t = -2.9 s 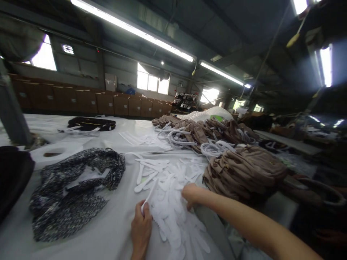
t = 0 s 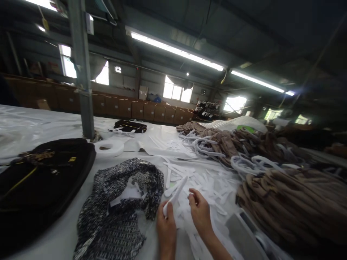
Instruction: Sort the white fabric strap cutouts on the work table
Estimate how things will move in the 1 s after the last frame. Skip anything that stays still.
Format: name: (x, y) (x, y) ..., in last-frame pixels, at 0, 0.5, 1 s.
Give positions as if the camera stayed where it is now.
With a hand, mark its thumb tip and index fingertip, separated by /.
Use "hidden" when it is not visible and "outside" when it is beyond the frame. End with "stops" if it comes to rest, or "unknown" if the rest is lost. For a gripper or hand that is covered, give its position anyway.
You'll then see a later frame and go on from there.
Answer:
stack of white fabric strap cutouts: (175, 197) (220, 218) outside
left hand: (171, 203)/(170, 203) (210, 221)/(210, 222) outside
right hand: (191, 193)/(188, 189) (233, 219)/(226, 212) outside

